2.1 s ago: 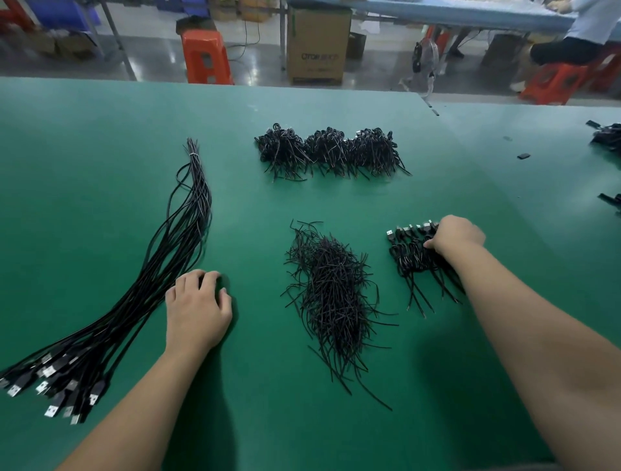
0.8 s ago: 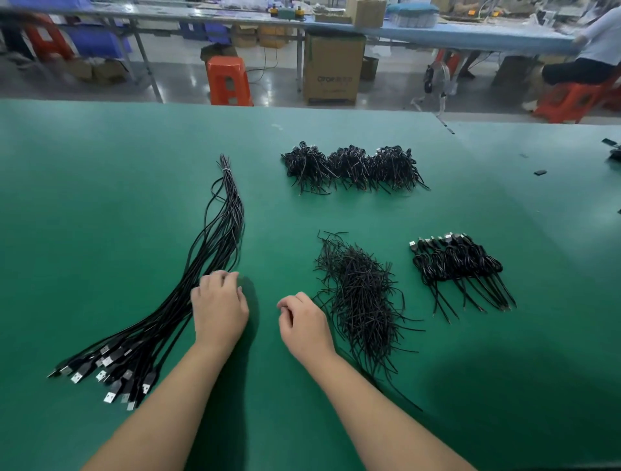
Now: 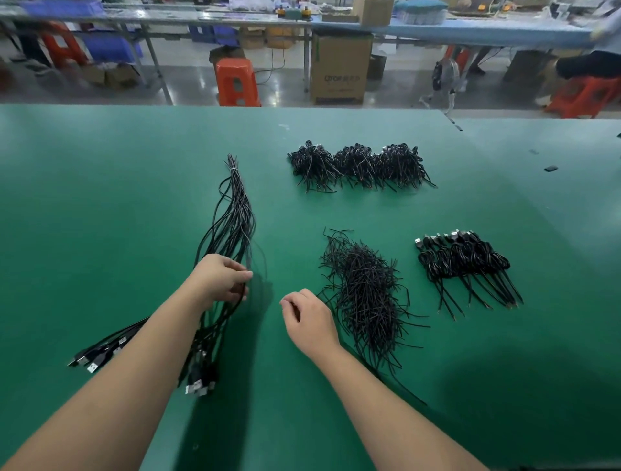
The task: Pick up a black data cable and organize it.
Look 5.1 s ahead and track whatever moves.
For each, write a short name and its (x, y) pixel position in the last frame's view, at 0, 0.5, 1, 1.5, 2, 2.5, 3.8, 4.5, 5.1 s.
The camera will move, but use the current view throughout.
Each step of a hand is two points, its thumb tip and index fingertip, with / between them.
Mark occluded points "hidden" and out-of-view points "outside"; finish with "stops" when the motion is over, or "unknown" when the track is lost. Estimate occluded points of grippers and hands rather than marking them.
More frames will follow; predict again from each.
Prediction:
bundle of long black USB cables: (218, 267) (216, 269) (211, 272) (218, 276) (215, 285) stops
black USB data cable: hidden hidden hidden (248, 257) (268, 273) (280, 292) (307, 308) (294, 283) (291, 287)
left hand: (249, 276)/(244, 278) (251, 307)/(242, 304) (206, 303)/(199, 307) (209, 249)/(208, 251) (284, 302)/(280, 309) (265, 283)/(279, 266) (288, 219)/(309, 238) (273, 202)/(289, 227) (289, 260)/(305, 283)
right hand: (286, 300)/(281, 306) (281, 304)/(279, 310) (282, 305)/(281, 313) (283, 305)/(280, 313) (271, 313)/(279, 281) (297, 279)/(284, 311) (287, 260)/(273, 276) (294, 280)/(300, 298) (302, 268)/(305, 287)

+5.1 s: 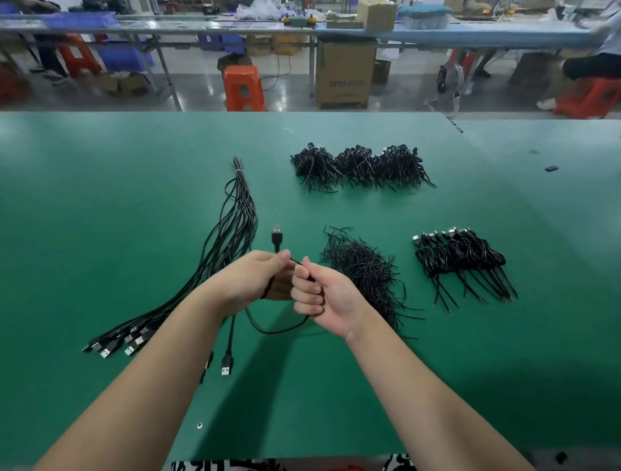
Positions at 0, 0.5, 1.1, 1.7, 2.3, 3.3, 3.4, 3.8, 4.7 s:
black USB data cable: (289, 277) (277, 285) (285, 284) (281, 289) (272, 272) (278, 286) (278, 288) (279, 289) (268, 289)
left hand: (287, 252)/(303, 274) (281, 242)/(294, 269) (289, 272)/(279, 291) (286, 282)/(289, 308) (264, 241)/(287, 249) (290, 266)/(307, 286) (290, 265)/(304, 288) (292, 269)/(303, 296) (277, 285)/(273, 296)
right hand: (299, 259)/(302, 276) (288, 279)/(293, 293) (291, 276)/(295, 294) (291, 277)/(294, 294) (286, 281)/(288, 299) (270, 306)/(272, 288) (267, 304)/(274, 291) (271, 305)/(281, 298) (271, 303)/(266, 305)

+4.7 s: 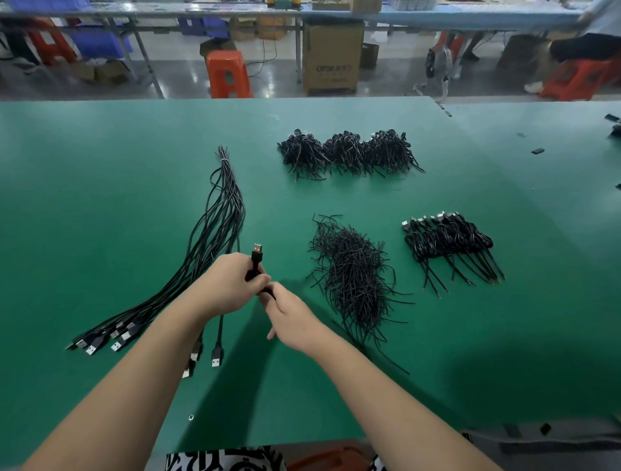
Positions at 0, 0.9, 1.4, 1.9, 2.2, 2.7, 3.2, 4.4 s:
black USB data cable: (256, 279) (254, 287) (252, 292) (255, 280) (273, 282) (270, 284) (280, 279) (268, 283)
black twist tie: hidden hidden (315, 263) (315, 252) (287, 230) (267, 294) (270, 291) (270, 290)
left hand: (266, 275)/(262, 285) (312, 267)/(302, 276) (308, 267)/(312, 270) (310, 251)/(310, 256) (280, 227)/(282, 230) (264, 293)/(268, 300) (260, 294)/(264, 290) (254, 297)/(260, 297)

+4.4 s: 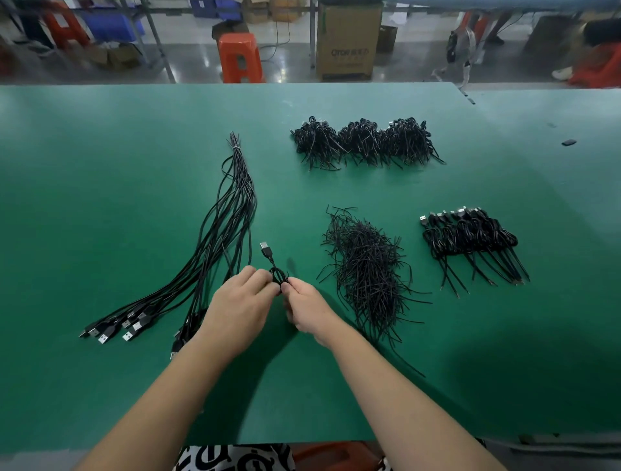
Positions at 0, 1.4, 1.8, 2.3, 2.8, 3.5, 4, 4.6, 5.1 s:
black USB data cable: (279, 278) (275, 284) (283, 284) (292, 284) (299, 282) (297, 275) (312, 283) (308, 279) (297, 260)
black twist tie: (281, 285) (281, 274) (287, 277) hidden hidden (279, 266) hidden hidden (292, 260)
left hand: (264, 292)/(271, 292) (280, 261)/(272, 279) (281, 276)/(285, 278) (287, 277)/(284, 274) (284, 272)/(284, 270) (280, 273)/(279, 279) (291, 274)/(292, 276) (291, 268)/(292, 270) (288, 260)/(286, 266)
right hand: (283, 285)/(285, 298) (280, 285)/(290, 291) (293, 299)/(302, 301) (293, 294)/(279, 289) (291, 273)/(281, 275) (293, 285)/(286, 260) (300, 258)/(297, 258) (297, 260)/(293, 263) (296, 260)/(293, 263)

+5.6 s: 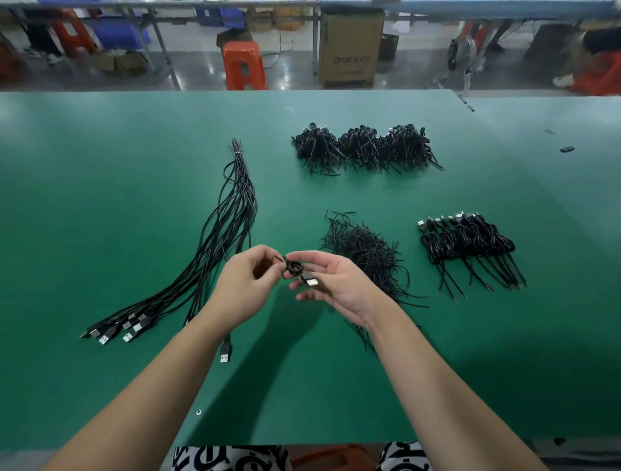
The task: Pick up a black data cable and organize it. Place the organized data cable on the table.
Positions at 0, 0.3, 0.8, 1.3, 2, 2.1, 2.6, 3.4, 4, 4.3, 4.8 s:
black USB data cable: (295, 269) (298, 272) (294, 277) (300, 277) (374, 232) (414, 236) (457, 240) stops
left hand: (280, 265)/(281, 269) (283, 266)/(287, 272) (280, 271)/(283, 271) (286, 267)/(287, 265) (281, 271)/(273, 261) (280, 274)/(274, 264) (279, 275)/(273, 266) (273, 274)/(272, 267) (251, 275)/(244, 263) (221, 272)/(218, 279) (207, 280)/(197, 260)
right hand: (298, 275)/(287, 263) (296, 256)/(287, 271) (291, 264)/(279, 275) (297, 269)/(283, 263) (369, 237)/(373, 228) (405, 226)/(408, 221) (452, 238)/(467, 239) (296, 263)/(295, 260) (291, 277)/(286, 268) (290, 278)/(286, 271) (289, 282)/(285, 276)

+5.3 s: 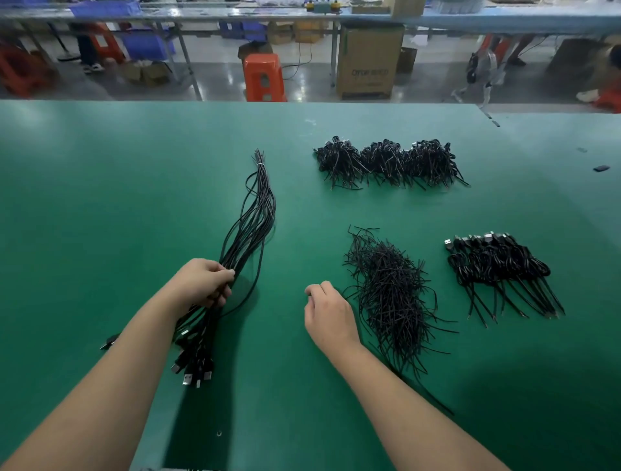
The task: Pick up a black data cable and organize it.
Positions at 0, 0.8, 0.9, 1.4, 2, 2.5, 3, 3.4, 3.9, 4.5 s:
black USB data cable: hidden (284, 246) (285, 236) (307, 252) (349, 301) (348, 324) (350, 327) (332, 309) (338, 283) (295, 273)
left hand: (232, 273)/(228, 283) (255, 260)/(268, 251) (261, 259)/(264, 246) (298, 261)/(296, 265) (282, 333)/(265, 350) (326, 231)/(344, 230) (319, 241)/(344, 249) (287, 201)/(323, 214) (309, 253)/(317, 291) (267, 223)/(297, 225)
right hand: (313, 298)/(307, 292) (302, 258)/(289, 255) (313, 247)/(301, 237) (384, 176)/(373, 185) (420, 181)/(401, 184) (322, 241)/(315, 262) (315, 256)/(327, 286) (309, 259)/(314, 283) (337, 249)/(343, 268) (299, 277)/(308, 295)

